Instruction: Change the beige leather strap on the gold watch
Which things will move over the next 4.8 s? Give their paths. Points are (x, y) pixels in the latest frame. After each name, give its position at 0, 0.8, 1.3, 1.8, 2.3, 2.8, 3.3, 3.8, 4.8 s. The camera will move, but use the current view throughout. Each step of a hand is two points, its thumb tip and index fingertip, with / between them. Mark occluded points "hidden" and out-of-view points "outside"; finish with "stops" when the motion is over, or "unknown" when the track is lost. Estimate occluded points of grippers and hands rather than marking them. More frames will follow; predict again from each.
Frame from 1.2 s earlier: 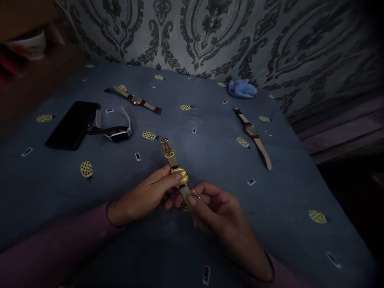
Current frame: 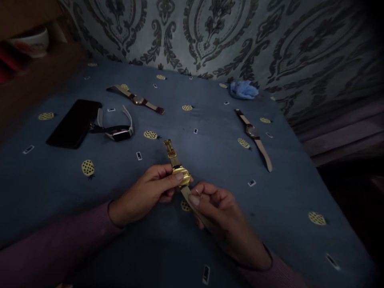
left hand: (192, 173)/(194, 185) (193, 173)/(192, 185) (191, 174)/(190, 186) (192, 176)/(186, 190) (192, 177)/(186, 192) (193, 180)/(187, 192) (194, 193)/(189, 195) (196, 193)/(187, 194) (194, 182)/(188, 191)
right hand: (187, 194)/(192, 202) (189, 193)/(194, 203) (187, 193)/(190, 202) (187, 190)/(187, 199) (189, 188)/(187, 199) (187, 188)/(187, 198) (189, 189)/(189, 199) stops

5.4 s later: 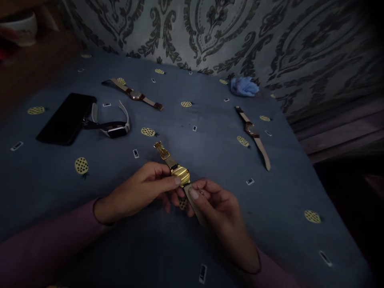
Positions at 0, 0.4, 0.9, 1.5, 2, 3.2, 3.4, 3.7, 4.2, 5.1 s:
beige leather strap piece: (196, 206) (193, 206) (189, 207) (183, 209) (186, 209) (188, 208) (188, 208) (188, 209) (189, 208) (189, 206)
left hand: (192, 180)/(186, 190) (189, 179)/(187, 192) (191, 179)/(188, 192) (187, 179)/(193, 189) (191, 178)/(193, 190) (187, 175)/(192, 188) (187, 176)/(192, 188) (186, 177)/(191, 188) (185, 176)/(193, 186) (183, 175)/(191, 186)
right hand: (187, 187)/(188, 195) (186, 187)/(185, 196) (185, 189)/(195, 193) (187, 189)/(191, 197) (183, 191)/(188, 194) (186, 188)/(191, 188) stops

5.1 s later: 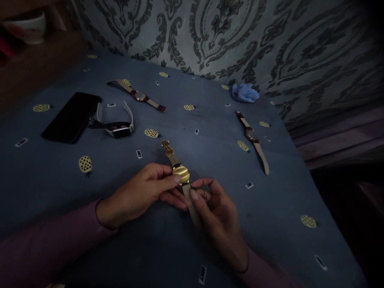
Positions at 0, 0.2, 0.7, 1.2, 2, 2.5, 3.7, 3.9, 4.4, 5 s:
gold watch with buckle strap: (181, 174) (181, 174) (181, 176) (180, 176) (175, 173) (169, 174) (169, 174) (168, 175) (169, 175) (171, 174)
beige leather strap piece: (192, 207) (191, 207) (191, 208) (189, 209) (186, 209) (184, 208) (173, 205) (173, 205) (171, 207) (168, 206)
thin metal spring bar tool: (203, 197) (204, 197) (202, 199) (200, 200) (193, 194) (192, 194) (190, 177) (181, 169) (176, 168) (179, 167)
left hand: (186, 176)/(194, 188) (186, 177)/(193, 188) (192, 179)/(196, 190) (188, 183)/(190, 188) (182, 181)/(180, 188) (170, 178)/(155, 190) (177, 218)/(167, 216) (175, 219)/(165, 219) (174, 223)/(163, 220) (168, 222)/(164, 216)
right hand: (190, 189)/(193, 188) (190, 188)/(193, 188) (190, 189)/(192, 189) (187, 189)/(193, 190) (180, 188)/(184, 180) (180, 187)/(186, 185) (179, 177)/(178, 175) (166, 170)/(172, 172) (163, 170)/(173, 177) (163, 169)/(175, 175)

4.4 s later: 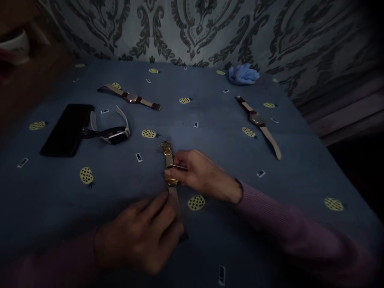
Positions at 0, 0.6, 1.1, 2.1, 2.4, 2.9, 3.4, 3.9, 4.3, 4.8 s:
gold watch with buckle strap: (172, 176) (173, 175) (173, 175) (173, 175) (174, 174) (174, 172) (178, 176) (180, 176) (182, 185) (182, 188)
beige leather strap piece: (177, 210) (174, 210) (175, 209) (176, 208) (176, 206) (175, 206) (173, 205) (167, 206) stops
thin metal spring bar tool: (179, 167) (180, 166) (180, 166) (180, 166) (181, 165) (185, 166) (192, 171) (191, 172) (191, 180) (195, 187)
left hand: (181, 228)/(171, 224) (174, 228)/(171, 220) (174, 227)/(173, 220) (173, 224)/(175, 217) (172, 224)/(174, 218) (170, 223)/(173, 220) (164, 218)/(167, 226) (165, 216)/(162, 222) (164, 210)/(162, 225) (163, 206)/(163, 223)
right hand: (165, 171)/(176, 177) (163, 171)/(178, 175) (164, 170)/(179, 174) (164, 170)/(178, 174) (165, 168)/(179, 173) (169, 171)/(179, 169) (174, 172)/(185, 173) (175, 175)/(183, 178) (175, 181)/(185, 185) (178, 188)/(187, 203)

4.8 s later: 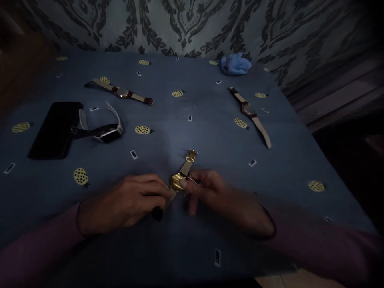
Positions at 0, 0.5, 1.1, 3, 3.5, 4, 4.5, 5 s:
thin metal spring bar tool: (191, 180) (186, 181) (185, 187) hidden hidden hidden (192, 185) (196, 192)
left hand: (161, 201)/(161, 217) (164, 207)/(163, 218) (167, 213)/(162, 219) (165, 206)/(166, 214) (159, 206)/(168, 210) (161, 209)/(166, 199) (166, 194)/(166, 201) (165, 194)/(164, 203)
right hand: (174, 182)/(184, 196) (178, 180)/(172, 177) (178, 187)/(181, 188) unknown

